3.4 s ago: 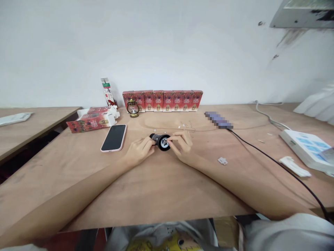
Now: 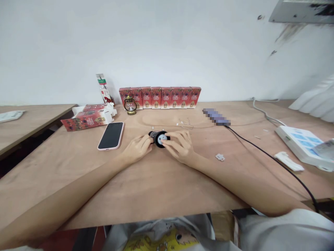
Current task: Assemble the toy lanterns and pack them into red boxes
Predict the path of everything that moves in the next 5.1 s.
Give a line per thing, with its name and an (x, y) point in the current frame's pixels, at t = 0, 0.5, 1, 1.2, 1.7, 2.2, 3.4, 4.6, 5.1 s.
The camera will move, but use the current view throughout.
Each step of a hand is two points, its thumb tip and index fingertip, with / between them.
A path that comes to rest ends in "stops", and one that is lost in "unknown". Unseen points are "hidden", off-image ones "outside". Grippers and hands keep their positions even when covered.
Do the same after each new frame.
black toy lantern: (159, 138) (161, 140) (160, 137) (160, 137) (157, 136) (151, 134) (151, 130) (154, 134) (154, 134)
white battery cover: (162, 140) (164, 144) (164, 145) (164, 146) hidden hidden hidden (154, 137) (154, 138)
left hand: (151, 144)/(152, 143) (153, 146)/(156, 145) (151, 145)/(152, 147) (152, 146)/(152, 145) (155, 141)/(154, 134) (142, 133)/(145, 133) (139, 127)/(148, 126) (157, 142)/(153, 126) (158, 143)/(155, 127)
right hand: (164, 144)/(162, 142) (163, 149)/(162, 144) (165, 146)/(162, 147) (165, 147)/(161, 148) (159, 156)/(155, 157) (214, 158)/(211, 144) (178, 124)/(176, 125) stops

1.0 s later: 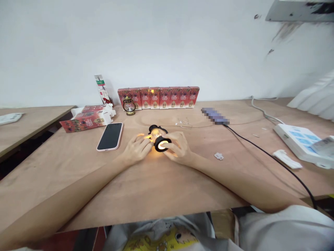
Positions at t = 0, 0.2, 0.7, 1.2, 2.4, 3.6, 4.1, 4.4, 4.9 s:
black toy lantern: (159, 137) (159, 137) (156, 136) (150, 134) (150, 130) (153, 134) stops
white battery cover: (163, 145) (163, 146) hidden hidden hidden (153, 137) stops
left hand: (150, 145)/(151, 147) (152, 146)/(151, 145) (154, 141)/(153, 134) (141, 133)/(144, 133) (138, 127)/(147, 126) (156, 142)/(152, 126) stops
right hand: (164, 146)/(161, 147) (164, 147)/(159, 149) (158, 156)/(154, 157) (213, 157)/(210, 143) (177, 124)/(175, 125) stops

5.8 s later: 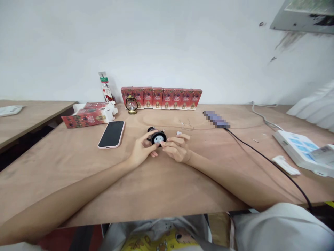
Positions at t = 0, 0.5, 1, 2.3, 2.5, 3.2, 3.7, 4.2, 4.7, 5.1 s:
black toy lantern: (157, 136) (157, 136) (157, 135) (155, 130) (153, 127) (154, 128) (150, 130) (148, 134) (150, 137) (151, 136)
thin wire lantern handle: hidden hidden hidden hidden hidden hidden (167, 142) (169, 132) (167, 137) (166, 137)
left hand: (162, 145)/(158, 131) (163, 146)/(160, 132) (163, 146)/(159, 132) (159, 143)/(159, 133) (155, 140)/(157, 133) (158, 142)/(155, 136) (142, 130)/(141, 133) (140, 132)/(141, 127) (144, 133)/(143, 130) (144, 132)/(143, 130)
right hand: (164, 147)/(162, 151) (164, 145)/(163, 150) (162, 146)/(164, 150) (163, 141)/(161, 137) (174, 128)/(177, 122) (182, 124)/(186, 120) (165, 139)/(165, 133) (166, 138)/(170, 127) (161, 147)/(165, 132) (160, 148)/(164, 132)

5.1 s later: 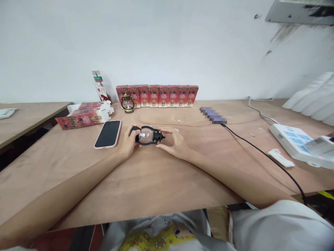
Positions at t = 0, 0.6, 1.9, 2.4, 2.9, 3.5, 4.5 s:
black toy lantern: (148, 135) (148, 136) (147, 134) (157, 136) (157, 135) hidden (168, 124)
red lantern box: (78, 121) (78, 121) (78, 121) (78, 121) (78, 121) (79, 121) (145, 123)
thin wire lantern handle: (162, 135) (162, 135) (160, 134) (160, 131) (157, 133) hidden (168, 125)
left hand: (140, 131)/(139, 130) (141, 132)/(140, 130) (140, 130)/(138, 129) (158, 146)/(154, 133) (156, 156)/(149, 124) (97, 127)/(85, 110) (146, 144)/(141, 119)
right hand: (157, 146)/(160, 131) (157, 145)/(160, 131) (159, 144)/(159, 130) (164, 139)/(153, 136) (157, 143)/(164, 121) unknown

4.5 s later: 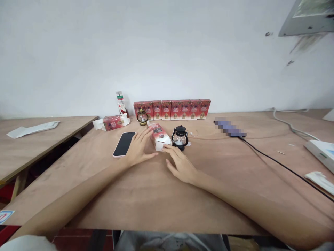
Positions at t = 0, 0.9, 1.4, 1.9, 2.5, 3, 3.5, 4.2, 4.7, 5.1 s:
black toy lantern: (180, 137) (180, 137) (180, 137) (180, 137) (180, 137) (180, 137) (180, 137) (182, 137) (155, 132) (167, 130)
red lantern box: (159, 135) (156, 137) (156, 138) (158, 142) (157, 146) (158, 146) (160, 139) (159, 150) (162, 152) (164, 153)
thin wire lantern handle: (180, 137) (180, 137) (180, 137) (180, 137) (180, 137) (180, 137) (180, 137) (182, 135) (155, 122) (166, 129)
left hand: (159, 154)/(155, 131) (161, 147)/(162, 137) (160, 148)/(162, 138) (165, 162)/(166, 144) (165, 160)/(166, 152) (168, 165)/(167, 155) (160, 145)/(151, 124) (162, 149)/(148, 135) unknown
right hand: (168, 160)/(160, 151) (170, 159)/(164, 148) (172, 158)/(165, 147) (175, 152)/(172, 148) (167, 158)/(169, 153) (165, 160)/(168, 145) (165, 164)/(158, 159) (181, 138)/(185, 123) (157, 126)/(162, 96) (164, 136)/(165, 116)

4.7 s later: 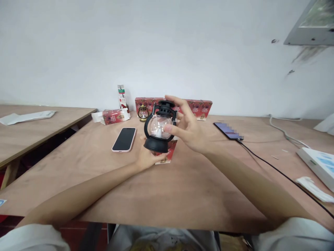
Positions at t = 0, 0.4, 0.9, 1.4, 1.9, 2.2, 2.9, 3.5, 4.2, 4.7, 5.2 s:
black toy lantern: (160, 127) (170, 127) (166, 136) (168, 137) hidden hidden hidden hidden hidden hidden hidden
brass toy lantern: (143, 112) (143, 112) (143, 112) (143, 112) (143, 112) (143, 112) (143, 112) (143, 112) (143, 114) (163, 133) (159, 139)
red lantern box: (164, 148) (166, 149) (164, 149) (165, 149) (165, 147) (165, 146) (170, 143) (181, 114) stops
thin wire lantern handle: (162, 117) (170, 125) hidden hidden hidden hidden hidden hidden hidden hidden hidden
right hand: (163, 121)/(169, 92) (167, 133)/(170, 113) (168, 130)/(168, 139) (168, 131)/(170, 106) (167, 130)/(162, 133) (165, 133)/(162, 135) (174, 139)/(169, 126) (183, 112)/(178, 102) (140, 115)/(138, 108) (163, 139)/(167, 127) (165, 138)/(160, 133)

